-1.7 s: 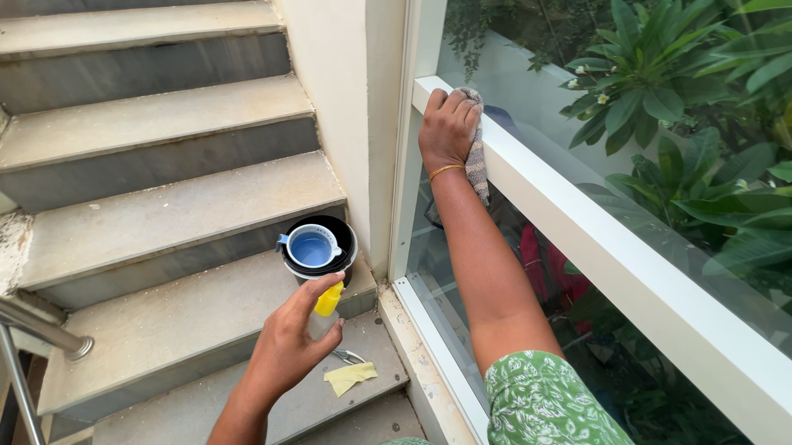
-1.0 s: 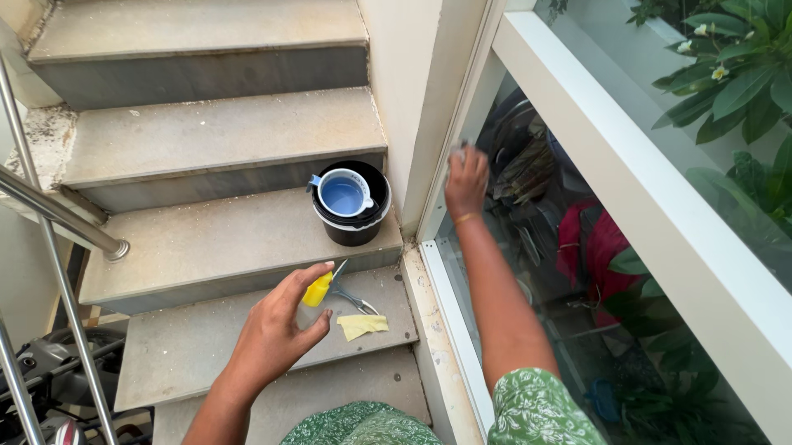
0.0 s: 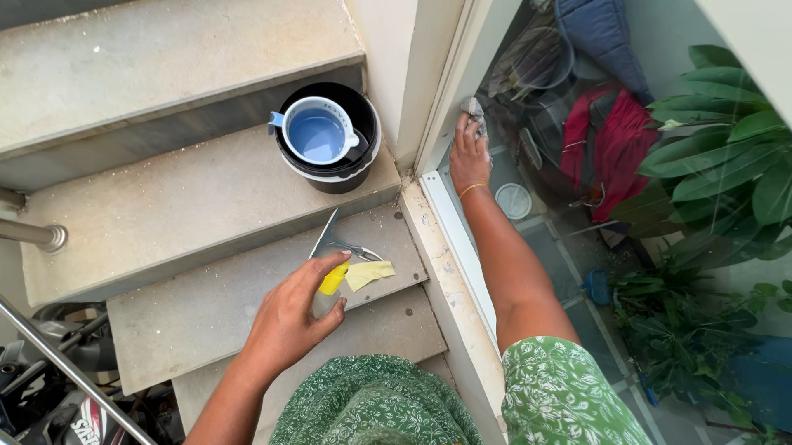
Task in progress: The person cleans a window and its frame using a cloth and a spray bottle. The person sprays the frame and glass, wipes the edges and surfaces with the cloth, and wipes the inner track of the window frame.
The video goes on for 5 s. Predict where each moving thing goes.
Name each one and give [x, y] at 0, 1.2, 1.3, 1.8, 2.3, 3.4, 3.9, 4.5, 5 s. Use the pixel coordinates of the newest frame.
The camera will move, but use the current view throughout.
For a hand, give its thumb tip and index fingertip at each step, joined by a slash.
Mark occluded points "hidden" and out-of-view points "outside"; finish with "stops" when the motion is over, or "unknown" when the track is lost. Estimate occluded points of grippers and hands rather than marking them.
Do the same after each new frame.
small clear spray bottle with yellow cap: [325, 292] [351, 274] [358, 277] [408, 299] [432, 311] [416, 319] [444, 346] [438, 346] [422, 343]
grey checked cleaning cloth: [474, 117] [449, 210] [454, 226] [492, 317] [540, 405] [535, 382] [673, 431] [623, 298] [573, 394]
left hand: [344, 304]/[345, 255] [361, 285]/[366, 247] [368, 289]/[374, 250] [415, 313]/[430, 276] [437, 325]/[458, 288] [425, 333]/[439, 295] [449, 360]/[473, 323] [443, 360]/[466, 321] [428, 359]/[447, 318]
right hand: [462, 146]/[468, 126] [436, 221]/[442, 206] [440, 237]/[447, 221] [477, 328]/[484, 309] [518, 400]/[526, 392] [515, 389]/[519, 373] [666, 444]/[689, 441] [583, 307]/[614, 296] [547, 395]/[550, 374]

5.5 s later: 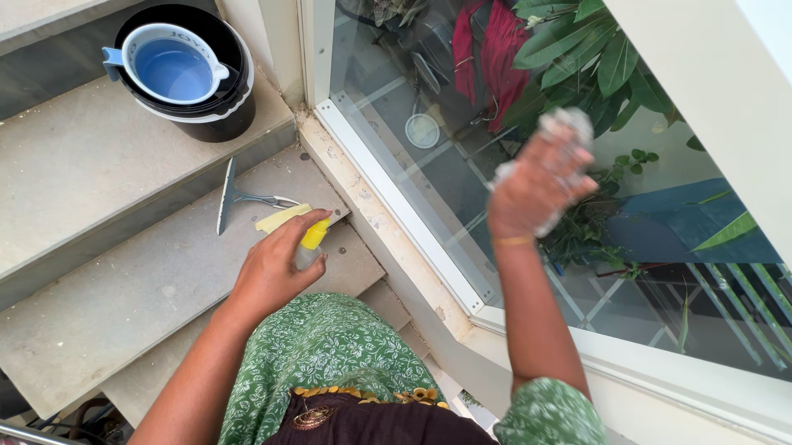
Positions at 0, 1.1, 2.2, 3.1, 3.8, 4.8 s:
small clear spray bottle with yellow cap: [307, 248] [290, 251] [268, 240] [324, 247] [300, 271] [397, 242]
grey checked cleaning cloth: [557, 155] [554, 102] [456, 262] [629, 239] [458, 119] [655, 271]
left hand: [324, 261]/[326, 212] [308, 259]/[306, 210] [288, 251]/[278, 202] [340, 260]/[346, 208] [321, 281]/[318, 227] [409, 256]/[424, 206]
right hand: [528, 163]/[549, 134] [538, 129]/[550, 89] [433, 270]/[433, 251] [627, 242]/[648, 229] [427, 122]/[428, 88] [644, 290]/[669, 262]

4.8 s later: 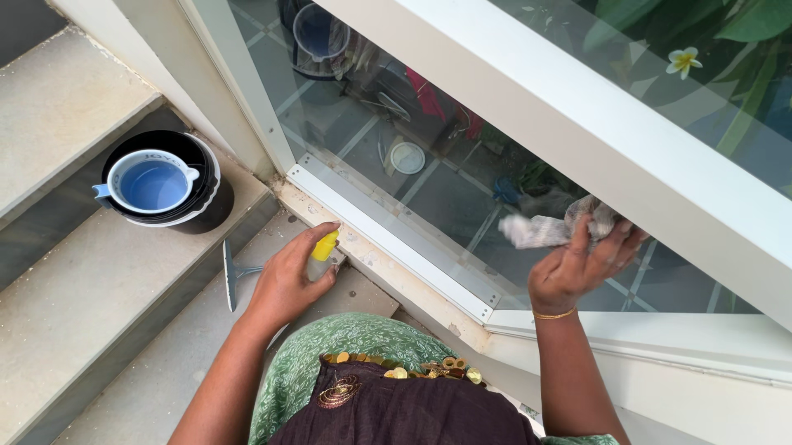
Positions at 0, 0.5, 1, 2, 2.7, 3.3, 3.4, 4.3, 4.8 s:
small clear spray bottle with yellow cap: [318, 261] [304, 264] [282, 268] [268, 283] [301, 280] [299, 280] [308, 276] [252, 291] [282, 271]
grey checked cleaning cloth: [572, 224] [453, 207] [486, 199] [537, 196] [574, 192] [474, 292] [470, 262] [385, 174] [480, 312]
left hand: [335, 271]/[333, 223] [320, 276]/[317, 227] [303, 279]/[298, 232] [291, 295]/[284, 245] [319, 293]/[319, 242] [320, 291]/[317, 242] [325, 289]/[324, 240] [274, 299]/[261, 250] [303, 283]/[297, 235]
right hand: [570, 245]/[579, 212] [429, 214]/[421, 189] [480, 244]/[471, 220] [513, 201]/[513, 188] [536, 201]/[554, 175] [466, 309]/[465, 301] [465, 285]/[459, 270] [368, 192]/[363, 174] [455, 321]/[450, 315]

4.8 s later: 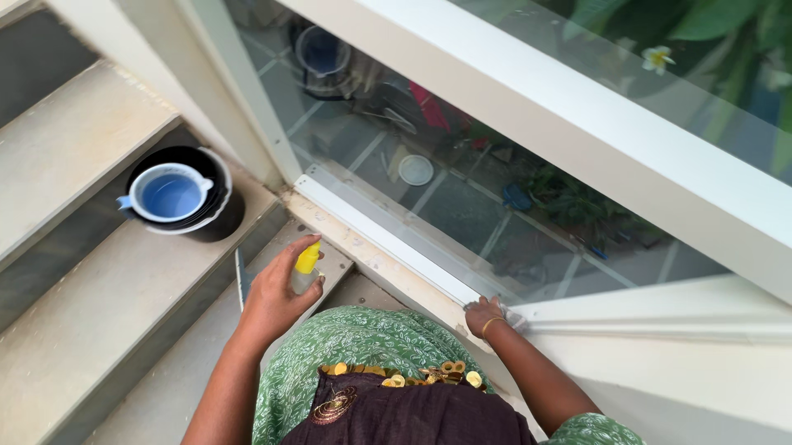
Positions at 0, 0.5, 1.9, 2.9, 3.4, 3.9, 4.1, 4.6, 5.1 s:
small clear spray bottle with yellow cap: [302, 272] [361, 260] [381, 280] [292, 297] [268, 320] [234, 331] [227, 338] [197, 363] [202, 359]
grey checked cleaning cloth: [505, 314] [495, 316] [611, 241] [539, 194] [459, 253] [366, 123] [346, 117] [413, 226] [255, 100]
left hand: [322, 283]/[315, 237] [377, 274]/[384, 229] [397, 293]/[405, 246] [316, 305]/[303, 255] [293, 323]/[276, 276] [259, 333]/[236, 288] [251, 339]/[226, 294] [223, 358]/[189, 319] [227, 356]/[191, 318]
right hand: [479, 325]/[474, 319] [487, 337]/[482, 332] [572, 278]/[604, 251] [494, 168]/[517, 139] [434, 248]/[414, 231] [352, 148]/[343, 119] [342, 128]/[325, 99] [404, 247]/[399, 233] [270, 113]/[259, 90]

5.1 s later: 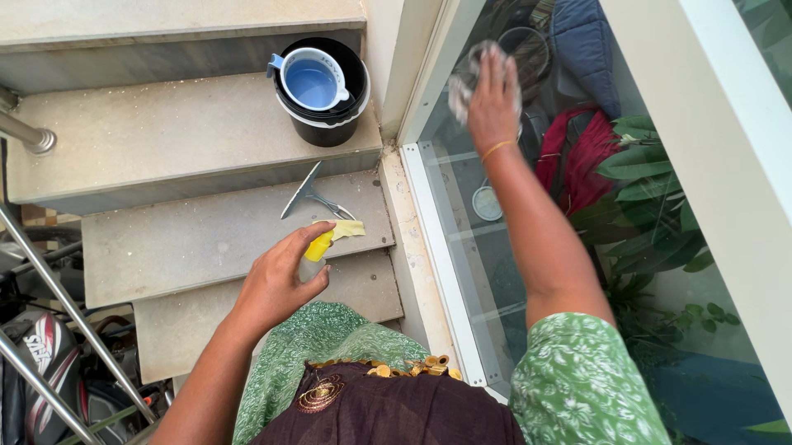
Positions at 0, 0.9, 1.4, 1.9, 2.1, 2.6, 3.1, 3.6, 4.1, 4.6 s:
small clear spray bottle with yellow cap: [312, 260] [332, 264] [319, 256] [313, 235] [300, 239] [281, 225] [308, 208] [348, 201] [385, 212] [378, 217]
grey checked cleaning cloth: [475, 84] [445, 157] [473, 211] [641, 258] [754, 289] [766, 257] outside [393, 214] [399, 213] [388, 235]
left hand: [327, 272]/[331, 223] [344, 277]/[354, 230] [332, 271]/[346, 222] [325, 253]/[342, 206] [314, 257]/[331, 210] [296, 241]/[310, 193] [324, 224]/[335, 171] [357, 217]/[369, 169] [392, 227]/[412, 191] [386, 232]/[410, 200]
right hand: [477, 103]/[485, 79] [459, 182]/[459, 158] [501, 216]/[492, 190] unknown

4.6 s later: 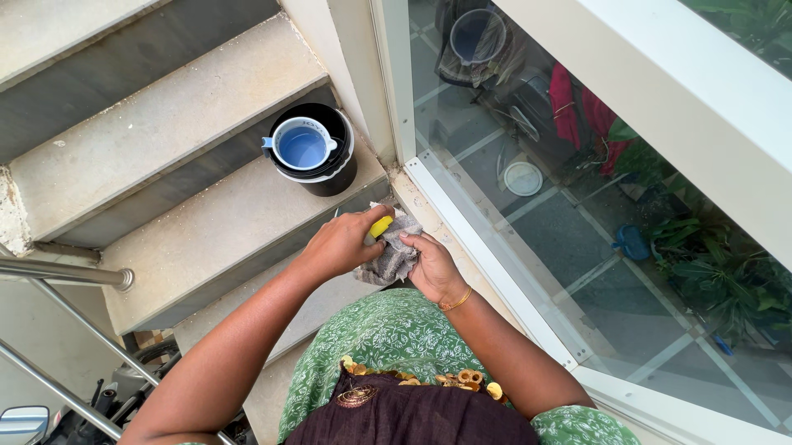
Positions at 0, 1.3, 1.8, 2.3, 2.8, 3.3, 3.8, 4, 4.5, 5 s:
small clear spray bottle with yellow cap: [370, 239] [346, 263] [345, 273] [347, 266] [350, 268] [349, 268] [346, 266] [346, 266] [348, 269] [352, 276]
grey checked cleaning cloth: [392, 250] [382, 256] [383, 265] [388, 262] [386, 264] [386, 262] [384, 261] [385, 262] [384, 264] [397, 263]
left hand: [382, 248]/[391, 212] [371, 258]/[375, 228] [371, 267]/[377, 232] [376, 263]/[375, 228] [377, 259]/[373, 228] [377, 258]/[374, 229] [374, 259]/[372, 229] [374, 258]/[371, 228] [374, 258]/[371, 230] [377, 271]/[375, 238]
right hand: [406, 234]/[396, 226] [393, 246]/[385, 237] [395, 249]/[383, 241] [403, 246]/[390, 239] [398, 249]/[395, 245] [396, 248]/[390, 243] [395, 248]/[389, 243] [394, 248]/[387, 243] [393, 251]/[389, 246] [408, 245]/[396, 239]

